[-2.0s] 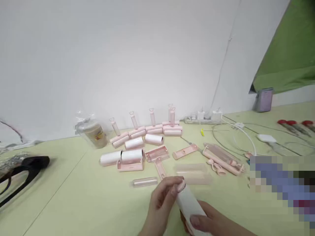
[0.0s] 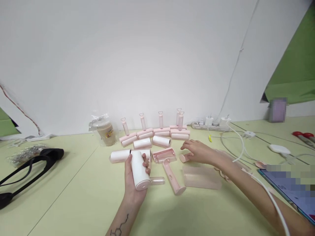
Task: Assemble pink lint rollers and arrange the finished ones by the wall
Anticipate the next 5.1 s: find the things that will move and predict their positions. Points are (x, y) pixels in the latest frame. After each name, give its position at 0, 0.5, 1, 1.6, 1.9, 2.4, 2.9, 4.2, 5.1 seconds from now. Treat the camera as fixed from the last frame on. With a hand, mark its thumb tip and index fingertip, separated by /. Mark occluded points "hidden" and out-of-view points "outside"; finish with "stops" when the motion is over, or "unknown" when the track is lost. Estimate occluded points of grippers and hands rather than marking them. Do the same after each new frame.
white lint roll: (139, 170) (145, 173) (167, 191) (164, 185) (160, 181) (165, 187) (165, 189) (179, 196) (195, 196)
round pink end cap: (143, 186) (149, 187) (167, 210) (167, 205) (167, 198) (168, 206) hidden hidden hidden
pink roller frame: (173, 178) (175, 168) (180, 194) (169, 174) (182, 175) (171, 185) (173, 198) (190, 189) (199, 186)
translucent roller cover: (202, 178) (202, 178) (202, 178) (202, 178) (202, 178) (202, 178) (202, 178) (202, 178) (202, 205)
left hand: (136, 155)/(142, 154) (142, 157)/(147, 158) (162, 165)/(175, 175) (162, 163)/(158, 162) (156, 161)/(156, 163) (165, 165)/(165, 164) (183, 200)/(170, 174) (192, 206)/(185, 178) (191, 213)/(178, 174)
right hand: (186, 154)/(180, 152) (177, 173)/(176, 172) (180, 174)/(171, 170) (164, 162)/(164, 154) (172, 154)/(169, 151) (169, 164)/(165, 160) (180, 181)/(175, 173) (193, 198)/(184, 186) (197, 192)/(192, 182)

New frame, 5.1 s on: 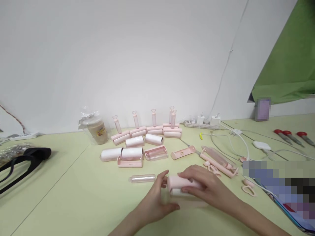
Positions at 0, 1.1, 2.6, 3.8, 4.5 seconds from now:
white lint roll: (182, 192) (174, 209) (175, 201) (173, 198) (172, 199)
pink roller frame: (185, 182) (174, 197) (171, 193) (172, 189) (178, 191)
translucent roller cover: (187, 200) (170, 213) (176, 202) (172, 200) (171, 202)
clear pink handle tube: (142, 178) (141, 178) (177, 170) (173, 178) (171, 172)
pink hanging loop cap: (209, 165) (209, 165) (209, 165) (209, 167) (194, 163)
left hand: (178, 209)/(168, 171) (161, 217)/(162, 192) (175, 219)/(159, 193) (156, 210)/(160, 179) (183, 179)/(185, 184)
right hand: (184, 188)/(180, 178) (150, 179)/(150, 172) (176, 167)/(181, 170) (213, 172)/(219, 175) (190, 166)/(188, 159)

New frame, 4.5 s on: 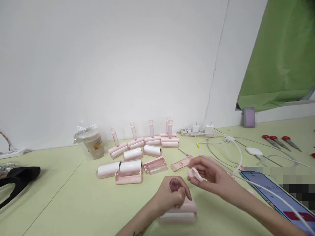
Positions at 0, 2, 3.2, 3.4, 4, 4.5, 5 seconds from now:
white lint roll: (177, 217) (180, 215) (183, 219) (182, 218) (188, 143) (182, 147) hidden
pink roller frame: (183, 207) (185, 207) (187, 213) (186, 211) (191, 138) (185, 144) (185, 145)
translucent roller cover: (177, 221) (180, 218) (182, 221) (182, 222) (186, 148) hidden hidden
clear pink handle tube: (174, 186) hidden hidden hidden (195, 128) (184, 134) (184, 131)
pink hanging loop cap: (195, 174) (175, 180) (176, 181) (177, 184) (204, 114) (184, 125) (185, 123)
pink roller frame: (129, 178) (129, 178) (129, 178) (129, 178) (129, 178) (132, 182) (144, 197)
left hand: (186, 193)/(189, 199) (171, 191)/(178, 202) (177, 189)/(177, 201) (175, 195)/(179, 200) (138, 163)/(138, 161) (131, 184)/(131, 182) (144, 200)/(143, 194)
right hand: (192, 179)/(189, 171) (168, 180)/(168, 187) (167, 191)/(162, 191) (176, 198)/(171, 186) (195, 118)/(196, 120) (180, 126)/(184, 123) (144, 167)/(143, 163)

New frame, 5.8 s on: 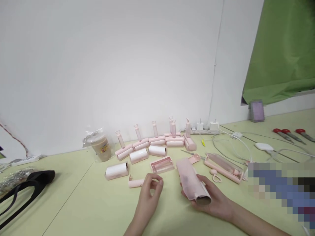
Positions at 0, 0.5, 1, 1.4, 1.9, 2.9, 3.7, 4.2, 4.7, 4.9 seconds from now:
white lint roll: (199, 189) (198, 194) (195, 184) (196, 189) (191, 214) (194, 217) (172, 189) (174, 194) (177, 195) (173, 199)
translucent roller cover: (188, 178) (184, 191) (170, 194) (169, 188) (178, 188) stops
round pink end cap: hidden hidden (186, 182) (188, 178) (165, 187) (182, 197) (168, 186) (161, 181) (164, 177) (165, 176)
round pink end cap: hidden hidden hidden (188, 189) (187, 198) (186, 225) (197, 180) (188, 208) (192, 208) (185, 225)
left hand: (161, 180)/(161, 182) (183, 167)/(178, 171) (161, 195)/(159, 180) (167, 198)/(166, 179) (167, 188)/(163, 187) (178, 201)/(185, 195) (159, 180)/(161, 175) (161, 181)/(168, 182) (165, 182)/(170, 183) (162, 180)/(170, 180)
right hand: (193, 177)/(184, 184) (190, 175)/(182, 189) (194, 170)/(188, 175) (195, 175)/(189, 180) (186, 219)/(181, 212) (186, 216)/(185, 224) (199, 188)/(191, 173) (197, 218)/(188, 205) (198, 219)/(188, 205) (191, 230)/(178, 222)

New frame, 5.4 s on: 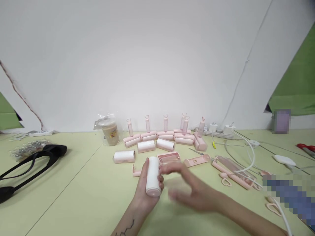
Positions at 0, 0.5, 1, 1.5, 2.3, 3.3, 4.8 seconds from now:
white lint roll: (153, 176) (148, 172) (147, 170) (150, 168) (177, 159) (183, 190) (186, 202)
round pink end cap: (154, 192) (149, 187) (149, 188) (152, 184) (179, 174) hidden hidden
pink roller frame: (197, 161) (197, 161) (191, 161) (196, 155) (200, 158) (205, 198) (208, 193)
left hand: (151, 158)/(158, 164) (146, 157)/(151, 162) (146, 156)/(151, 159) (149, 153)/(152, 155) (173, 143)/(179, 145) (202, 199)/(185, 165) (194, 218)/(201, 189)
right hand: (169, 184)/(162, 170) (172, 158)/(171, 157) (190, 161)/(185, 156) (188, 148)/(188, 145) (190, 139)/(185, 140) (198, 178)/(193, 171) (201, 206)/(190, 198)

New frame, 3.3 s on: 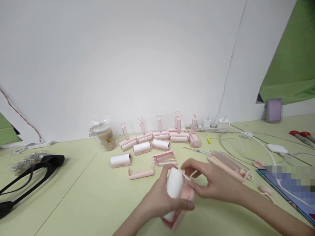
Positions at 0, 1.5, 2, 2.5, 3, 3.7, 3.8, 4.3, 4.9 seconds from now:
white lint roll: (174, 190) (177, 201) (190, 183) (173, 196) (184, 198) (183, 199) (183, 199) (182, 198) (185, 201)
translucent roller cover: (178, 182) (178, 182) (174, 191) (174, 201) (183, 202) (183, 203) (183, 203) (182, 202) (184, 205)
pink roller frame: (184, 197) (188, 191) (180, 170) (166, 187) (176, 190) (179, 188) (180, 188) (179, 188) (177, 191)
pink roller frame: (141, 174) (141, 174) (141, 174) (141, 174) (137, 175) (184, 172) (182, 173) (185, 177) (185, 177)
clear pink handle tube: (166, 163) (166, 163) (166, 163) (166, 163) (166, 163) (166, 163) (166, 163) (165, 163) (190, 174)
left hand: (191, 198)/(176, 165) (185, 217)/(191, 187) (178, 204)/(166, 171) (178, 208)/(168, 177) (177, 209)/(172, 183) (174, 207)/(171, 183) (174, 207)/(171, 183) (174, 207)/(171, 183) (176, 210)/(172, 184)
right hand: (188, 176)/(183, 170) (190, 204)/(181, 197) (189, 173)/(181, 162) (174, 191)/(167, 186) (141, 177)/(138, 172) (190, 176)/(186, 172) (189, 173)/(185, 168) (176, 159)/(176, 159) (189, 174)/(188, 173)

